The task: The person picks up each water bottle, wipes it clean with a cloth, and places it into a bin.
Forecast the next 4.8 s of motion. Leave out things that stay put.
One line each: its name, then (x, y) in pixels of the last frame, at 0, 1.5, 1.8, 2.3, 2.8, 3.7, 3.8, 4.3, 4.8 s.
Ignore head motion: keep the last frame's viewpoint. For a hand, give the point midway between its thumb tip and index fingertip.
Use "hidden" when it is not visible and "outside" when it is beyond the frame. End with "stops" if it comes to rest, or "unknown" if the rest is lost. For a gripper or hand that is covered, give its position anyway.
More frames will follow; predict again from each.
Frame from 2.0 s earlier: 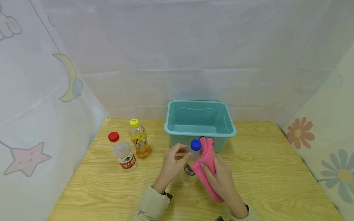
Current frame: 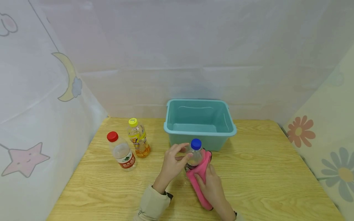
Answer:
pink cloth with black trim: (200, 177) (201, 181) (202, 181) (205, 179) (208, 175) (205, 171) (205, 170) (203, 168) (204, 167)
right hand: (202, 170) (204, 171) (206, 169) (210, 167) (212, 168) (209, 163) stops

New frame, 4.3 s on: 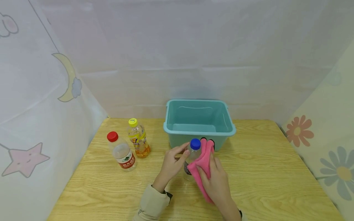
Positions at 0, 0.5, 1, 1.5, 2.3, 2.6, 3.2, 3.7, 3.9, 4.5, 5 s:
pink cloth with black trim: (202, 168) (203, 167) (203, 167) (201, 172) (201, 178) (201, 178) (204, 176) (204, 175) (205, 174) (209, 172) (208, 171)
right hand: (207, 160) (208, 160) (206, 163) (204, 167) (202, 172) (203, 173) (206, 169) (207, 167) (208, 168) (212, 168) (211, 168)

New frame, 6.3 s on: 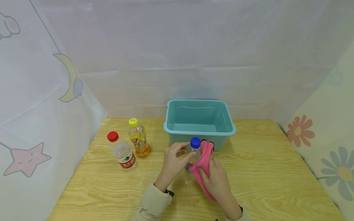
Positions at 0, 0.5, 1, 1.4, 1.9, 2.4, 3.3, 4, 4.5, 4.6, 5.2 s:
pink cloth with black trim: (203, 168) (202, 169) (200, 173) (200, 177) (204, 176) (211, 171) (218, 171) (219, 169) (217, 160) (217, 159) (210, 159)
right hand: (207, 161) (205, 165) (204, 166) (205, 168) (207, 168) (216, 168) (223, 168) (224, 166) (223, 159) (222, 158) (213, 157)

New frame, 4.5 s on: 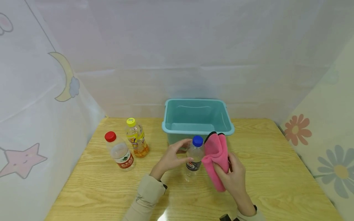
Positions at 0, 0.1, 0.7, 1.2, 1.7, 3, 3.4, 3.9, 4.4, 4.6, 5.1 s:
pink cloth with black trim: (216, 160) (215, 159) (209, 158) (209, 158) (209, 159) (206, 168) (206, 171) (217, 169) (234, 169) (242, 169) (242, 171)
right hand: (221, 158) (221, 158) (211, 156) (210, 156) (212, 157) (208, 163) (208, 165) (221, 166) (239, 166) (248, 165) (248, 170)

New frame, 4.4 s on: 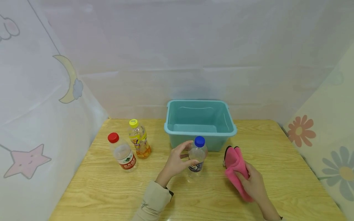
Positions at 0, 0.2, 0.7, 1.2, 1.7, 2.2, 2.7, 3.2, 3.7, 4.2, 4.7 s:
clear plastic bottle with blue cap: (196, 159) (196, 159) (197, 159) (197, 159) (197, 159) (197, 159) (197, 159) (197, 159) (198, 154) (199, 145) (199, 131)
pink cloth with black trim: (237, 171) (245, 171) (245, 172) (241, 183) stops
right hand: (242, 167) (250, 167) (251, 172) (240, 178) (237, 178) (242, 149) (239, 135) (234, 131) stops

